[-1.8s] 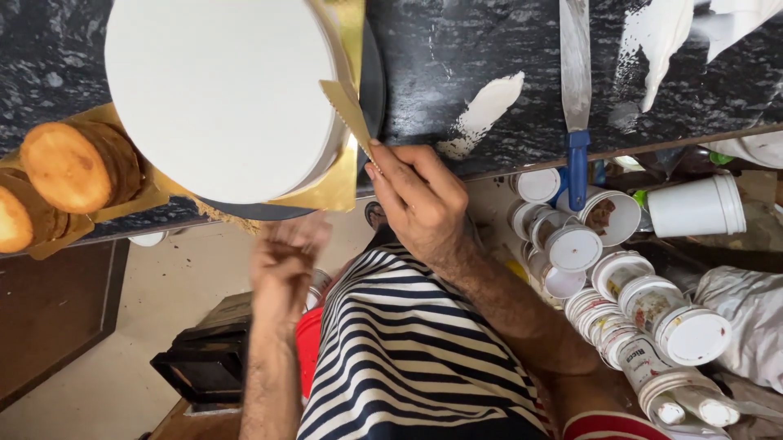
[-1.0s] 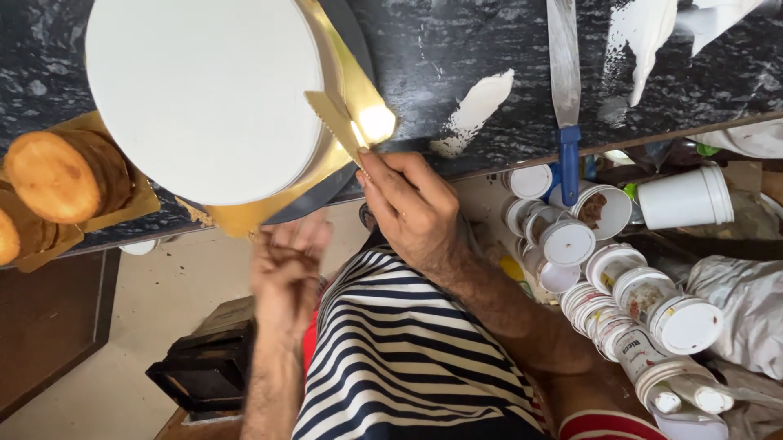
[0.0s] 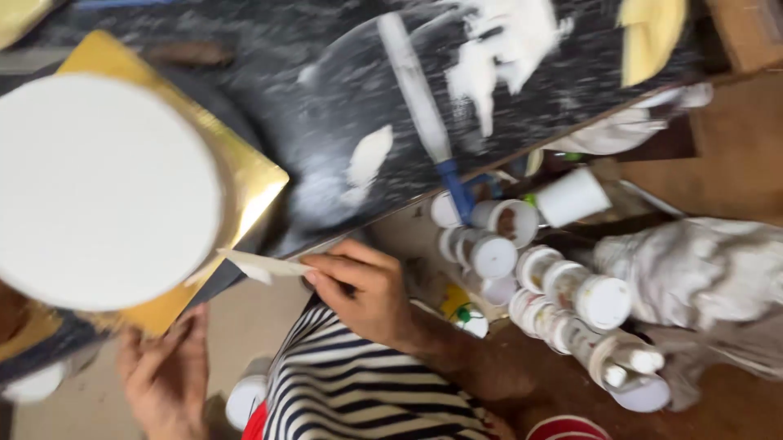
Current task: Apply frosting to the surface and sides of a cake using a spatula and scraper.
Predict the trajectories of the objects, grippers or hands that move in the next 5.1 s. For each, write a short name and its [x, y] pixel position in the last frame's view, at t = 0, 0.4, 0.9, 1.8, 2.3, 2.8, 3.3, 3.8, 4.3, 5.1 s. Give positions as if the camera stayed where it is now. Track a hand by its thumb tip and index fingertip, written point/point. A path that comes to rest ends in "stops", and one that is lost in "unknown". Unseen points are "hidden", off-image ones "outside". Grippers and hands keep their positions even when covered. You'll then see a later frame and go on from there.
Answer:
white frosted cake on gold board: [98, 193] [136, 196] [154, 183] [161, 164] [170, 170] [178, 170] [165, 159] [172, 155] [159, 156] [162, 156]
dark round cake turntable: [232, 269] [258, 268] [254, 266] [249, 258] [262, 248] [291, 135] [174, 275] [182, 274] [212, 267] [224, 261]
cream triangular serrated scraper: [261, 265] [592, 116] [581, 114] stops
blue-handled icing spatula: [423, 119] [423, 119] [457, 105] [430, 158] [427, 146] [424, 132] [421, 115] stops
black rectangular scraper: hidden outside outside outside outside outside [277, 124] [284, 140] [286, 141] [302, 175]
left hand: [171, 335]/[137, 298] [146, 310]/[154, 294] [135, 291]/[148, 269] [138, 280]/[151, 254] [147, 275]/[152, 257] [128, 281]/[126, 262] [51, 231]/[84, 219] [244, 288]/[238, 269] [253, 318]/[224, 268] [238, 309]/[200, 261]
right hand: [311, 274]/[307, 254] [599, 138]/[610, 145] [483, 177]/[488, 146] [468, 236]/[472, 206] [412, 48]/[440, 14] outside [282, 119]/[289, 111] [287, 133]/[296, 130] [289, 138]/[297, 132] [306, 172]/[310, 162]

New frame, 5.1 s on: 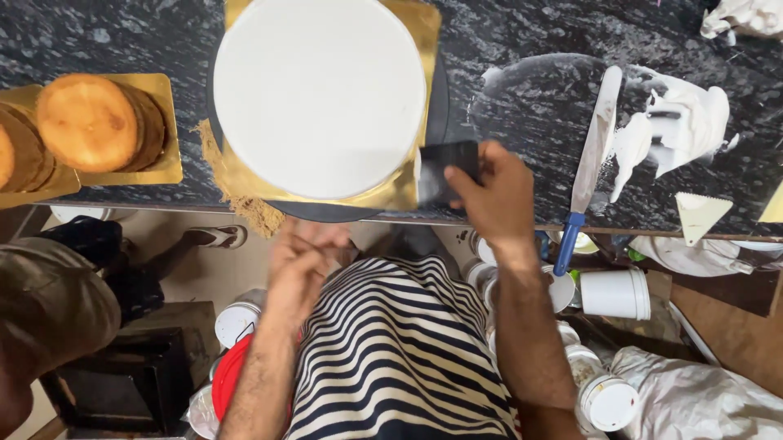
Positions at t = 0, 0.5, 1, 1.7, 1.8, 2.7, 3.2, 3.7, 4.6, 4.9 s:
white frosted cake on gold board: [321, 95] [308, 92] [294, 102] [293, 107] [293, 106] [304, 104] [286, 104] [264, 111] stops
dark round cake turntable: [328, 211] [334, 212] [303, 220] [298, 226] [326, 225] [325, 222] [299, 224] [317, 229] [355, 209] [363, 196]
black rectangular scraper: [447, 171] [502, 179] [427, 128] [421, 153] [420, 154] [490, 179] [443, 154] [426, 143] [433, 143] [428, 137]
left hand: [324, 260]/[306, 202] [242, 194]/[261, 190] [199, 160]/[231, 160] [276, 262]/[242, 209] [285, 262]/[254, 220] [285, 259]/[267, 210] [268, 258]/[253, 209] [269, 264]/[249, 213] [284, 269]/[260, 217] [284, 268]/[260, 217]
right hand: [450, 169]/[456, 161] [501, 198]/[499, 182] [426, 153]/[439, 164] [416, 178]/[424, 164] [415, 179]/[423, 165] [490, 195]/[495, 188] [451, 182]/[465, 175] [431, 166]/[442, 154] [433, 162]/[442, 149] [430, 161]/[439, 148]

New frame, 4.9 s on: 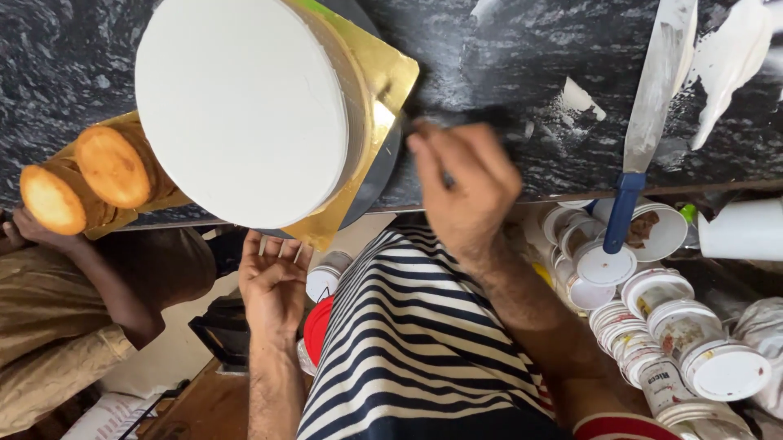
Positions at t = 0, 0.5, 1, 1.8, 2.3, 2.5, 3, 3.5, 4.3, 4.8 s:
dark round cake turntable: [373, 183] [384, 165] [387, 123] [342, 217] [365, 192] [371, 181] [378, 167] [383, 120] [345, 210] [366, 191]
black rectangular scraper: [399, 117] [372, 123] [399, 132] [396, 100] [411, 95] [389, 121] [361, 121] [404, 132] [408, 123] [413, 83]
right hand: [414, 144]/[420, 127] [404, 151]/[407, 135] [412, 145]/[416, 129] [417, 139]/[424, 124] [429, 134]/[429, 120] [413, 144]/[414, 133] [405, 147]/[407, 134] [410, 143]/[414, 127] [415, 138]/[418, 131] [429, 130]/[434, 121]

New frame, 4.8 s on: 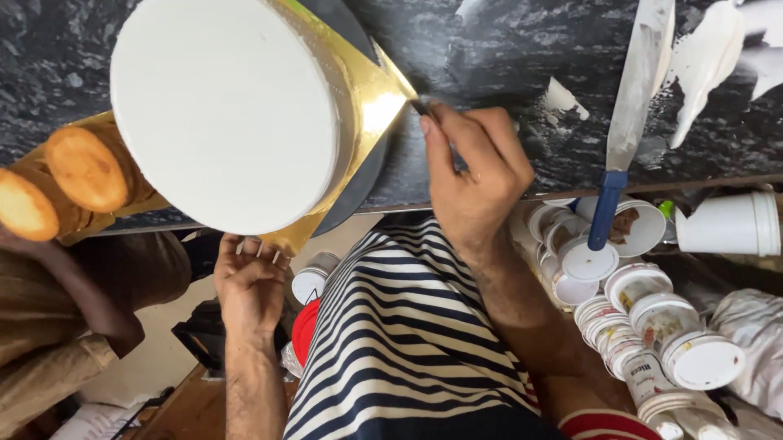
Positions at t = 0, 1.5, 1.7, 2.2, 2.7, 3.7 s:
dark round cake turntable: [357, 192] [319, 224] [332, 215] [353, 190] [362, 167] [372, 98]
black rectangular scraper: [401, 83] [361, 122] [402, 131] [406, 92] [399, 105] [412, 131]
left hand: [272, 270]/[245, 223] [283, 268]/[260, 219] [280, 269]/[260, 220] [276, 268]/[251, 218] [272, 265]/[244, 213] [282, 267]/[259, 218]
right hand: [418, 130]/[423, 121] [406, 144]/[408, 140] [412, 141]/[416, 130] [422, 132]/[429, 125] [413, 133]/[416, 120] [423, 143]/[432, 140]

